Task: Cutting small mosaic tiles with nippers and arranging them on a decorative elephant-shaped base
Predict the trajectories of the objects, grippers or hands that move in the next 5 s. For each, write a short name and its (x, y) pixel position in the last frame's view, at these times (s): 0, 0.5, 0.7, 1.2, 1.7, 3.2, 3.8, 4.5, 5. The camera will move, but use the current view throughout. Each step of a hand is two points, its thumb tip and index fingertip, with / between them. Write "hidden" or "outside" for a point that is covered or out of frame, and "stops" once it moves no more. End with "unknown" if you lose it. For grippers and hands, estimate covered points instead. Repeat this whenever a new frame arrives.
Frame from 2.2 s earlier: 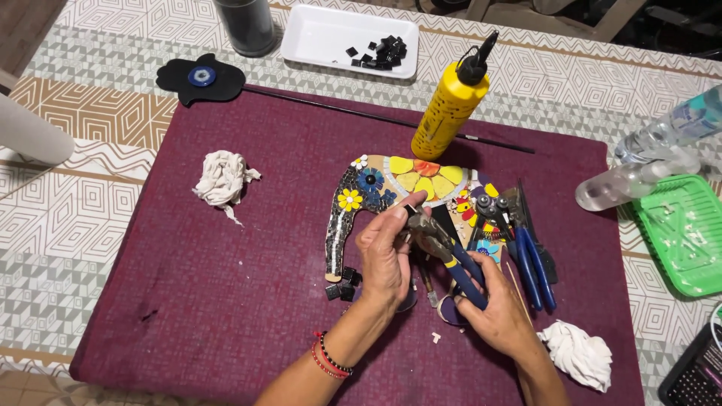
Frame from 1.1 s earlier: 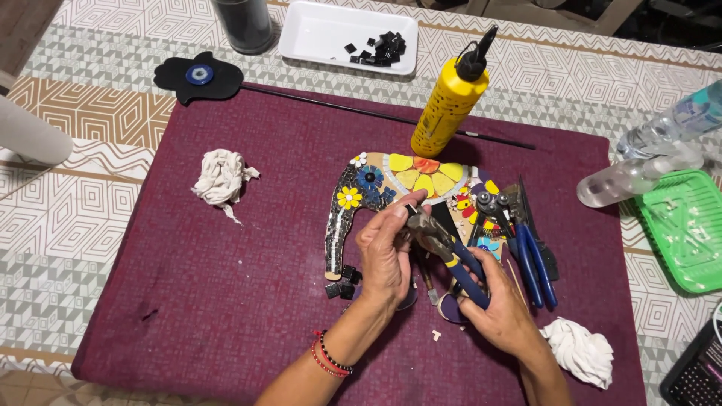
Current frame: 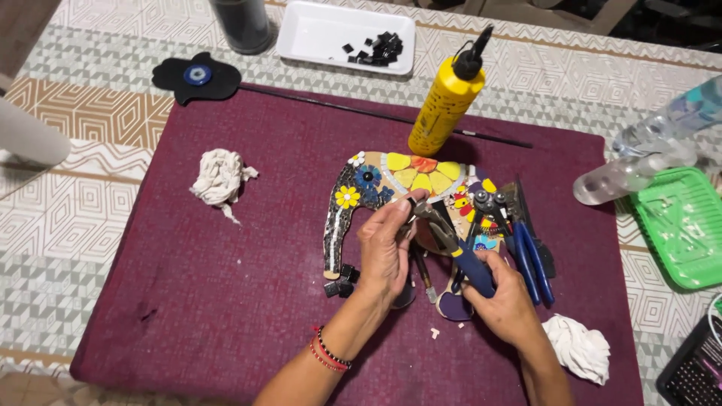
blue-handled tile nippers with yellow collars: (455, 248) (476, 238) (473, 241) (478, 239) (476, 239) (449, 255) (452, 255) (446, 253) (449, 245)
small mosaic tile piece: (413, 204) (426, 208) (421, 207) (418, 218) hidden (404, 221) (406, 223) hidden hidden
left hand: (411, 203)/(417, 195) (420, 208)/(427, 208) (421, 214)/(424, 209) (417, 227)/(424, 218) (399, 247)/(408, 240) (395, 220)/(382, 183) (400, 223)/(387, 187) (406, 227)/(410, 216) (398, 225)/(402, 214)
right hand: (466, 285)/(467, 268) (478, 279)/(480, 253) (474, 282)/(477, 254) (477, 280)/(481, 251) (476, 282)/(479, 250) (471, 296)/(467, 247) (472, 295)/(462, 256) (462, 295)/(460, 266) (461, 289)/(471, 255)

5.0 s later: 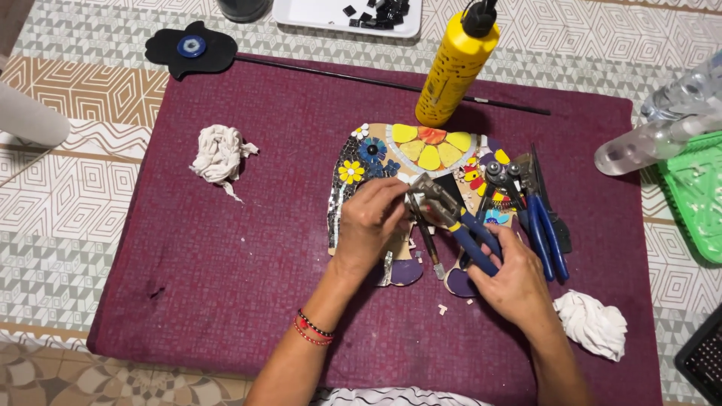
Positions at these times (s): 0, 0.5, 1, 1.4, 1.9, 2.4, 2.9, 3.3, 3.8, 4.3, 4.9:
blue-handled tile nippers with yellow collars: (457, 221) (479, 212) (481, 211) (474, 213) (481, 213) (475, 214) (469, 218) (465, 218) stops
long metal tweezers: (425, 236) (425, 236) (425, 236) (424, 248) (425, 152) (421, 158) stops
left hand: (403, 202)/(407, 190) (412, 211)/(428, 197) (420, 223)/(428, 231) (410, 224)/(419, 233) (395, 160)/(408, 149) (409, 222)/(416, 219) (408, 178)/(409, 161) (408, 178)/(412, 168) (414, 187)/(418, 181) (416, 189)/(420, 182) (410, 184)/(414, 176)
right hand: (469, 267)/(480, 231) (484, 259)/(498, 221) (486, 257)/(495, 221) (482, 255)/(489, 223) (477, 246)/(493, 220) (472, 249)/(489, 220) (470, 255)/(486, 221) (473, 255)/(491, 214) (471, 253)/(494, 209) (486, 251)/(491, 218) (486, 251)/(497, 219)

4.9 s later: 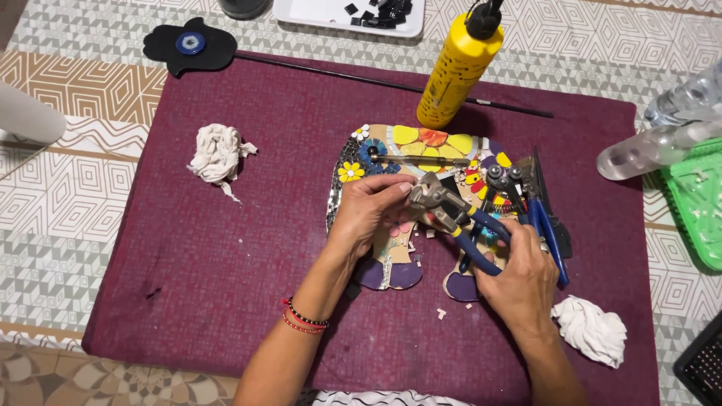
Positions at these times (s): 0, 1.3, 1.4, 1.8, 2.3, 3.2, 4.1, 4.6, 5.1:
blue-handled tile nippers with yellow collars: (463, 220) (471, 217) (470, 217) (471, 223) (466, 235) (462, 237) (459, 233) (467, 226) (471, 227)
left hand: (411, 188)/(416, 179) (405, 224)/(408, 224) (406, 223)/(408, 221) (414, 190)/(413, 163) (413, 200)/(416, 185) (413, 197)/(423, 182) (415, 193)/(422, 182) (403, 210)/(409, 203) (404, 251)/(410, 250)
right hand: (487, 256)/(499, 224) (479, 253)/(502, 221) (478, 253)/(501, 221) (474, 263)/(493, 224) (474, 276)/(475, 231) (477, 279)/(460, 253) (473, 277)/(462, 260) (478, 272)/(478, 247) (477, 272)/(477, 242)

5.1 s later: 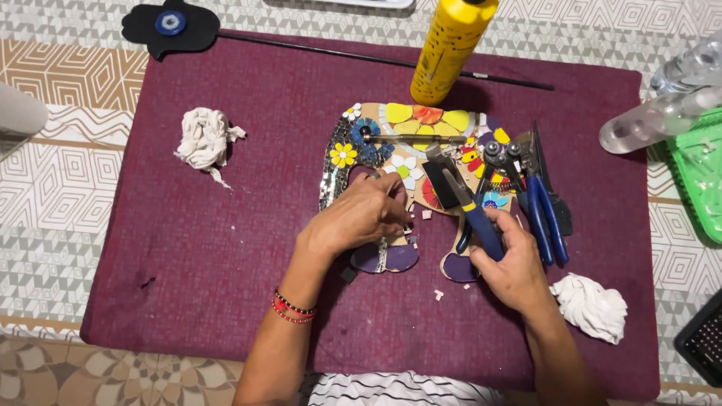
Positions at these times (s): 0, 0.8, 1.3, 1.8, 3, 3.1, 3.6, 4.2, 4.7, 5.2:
blue-handled tile nippers with yellow collars: (468, 206) (457, 217) (453, 214) (454, 215) (454, 212) (454, 208) (465, 203) (463, 205) (462, 205) (468, 208)
left hand: (400, 232)/(405, 231) (392, 169)/(396, 168) (395, 172)/(398, 172) (398, 174)/(401, 173) (413, 171)/(412, 156) (410, 172)/(415, 158) (403, 215)/(409, 212) (412, 213)/(415, 213) (412, 216)/(416, 215) (441, 213)/(439, 208)
right hand: (475, 252)/(475, 221) (470, 257)/(467, 212) (472, 259)/(467, 210) (469, 257)/(467, 211) (468, 254)/(464, 228) (466, 253)/(477, 216) (473, 246)/(486, 210) (474, 248)/(482, 211) (473, 251)/(478, 215) (476, 254)/(474, 220)

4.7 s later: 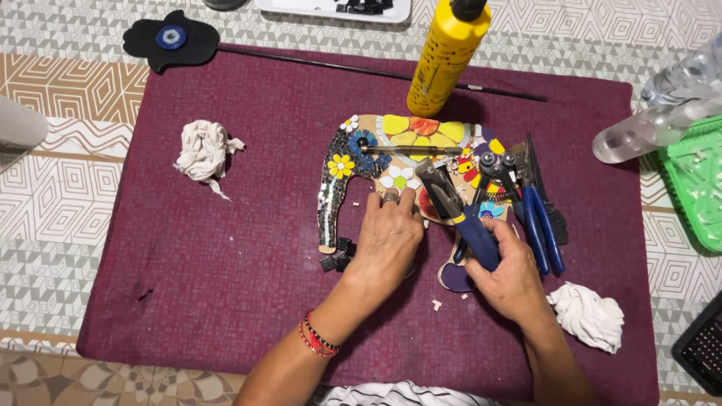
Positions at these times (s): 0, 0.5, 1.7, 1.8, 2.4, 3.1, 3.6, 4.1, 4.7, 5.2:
left hand: (409, 226)/(413, 225) (437, 223)/(435, 218) (394, 184)/(381, 164) (392, 182)/(381, 157) (389, 187)/(378, 153) (406, 187)/(388, 155) (406, 188)/(381, 168) (402, 184)/(388, 163) (394, 214)/(408, 183) (404, 240)/(404, 240)
right hand: (470, 261)/(474, 225) (473, 264)/(470, 229) (479, 264)/(474, 225) (478, 265)/(474, 224) (472, 268)/(465, 221) (469, 269)/(458, 247) (462, 274)/(450, 264) (463, 270)/(459, 243) (470, 268)/(476, 231) (471, 268)/(474, 230)

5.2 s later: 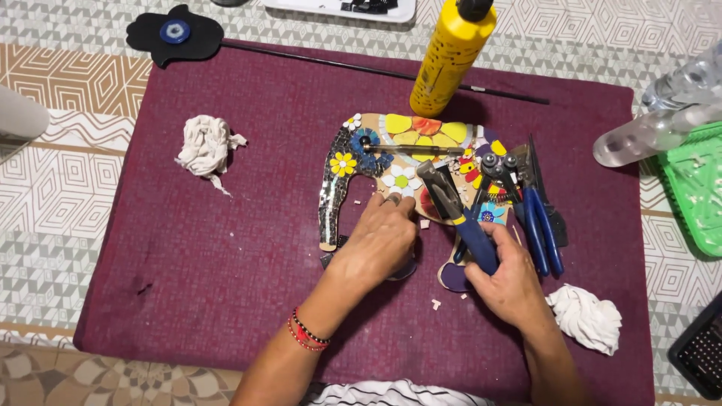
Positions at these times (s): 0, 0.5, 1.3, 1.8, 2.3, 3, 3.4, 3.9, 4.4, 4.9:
blue-handled tile nippers with yellow collars: (458, 217) (459, 216) (460, 224) (444, 189) (450, 203) (453, 209) (454, 207) stops
left hand: (405, 239)/(405, 238) (408, 235)/(414, 233) (422, 227)/(429, 232) (391, 168)/(396, 159) (386, 165)/(393, 155) (392, 181)/(385, 150) (390, 179)/(384, 150) (394, 175)/(394, 146) (396, 175)/(388, 160) (390, 178)/(372, 160)
right hand: (472, 267)/(475, 230) (471, 267)/(474, 229) (464, 271)/(463, 232) (454, 238)/(450, 200) (476, 248)/(468, 195) (475, 250)/(466, 196) (477, 256)/(462, 213) (481, 251)/(469, 217) (484, 246)/(478, 202) (478, 250)/(479, 195)

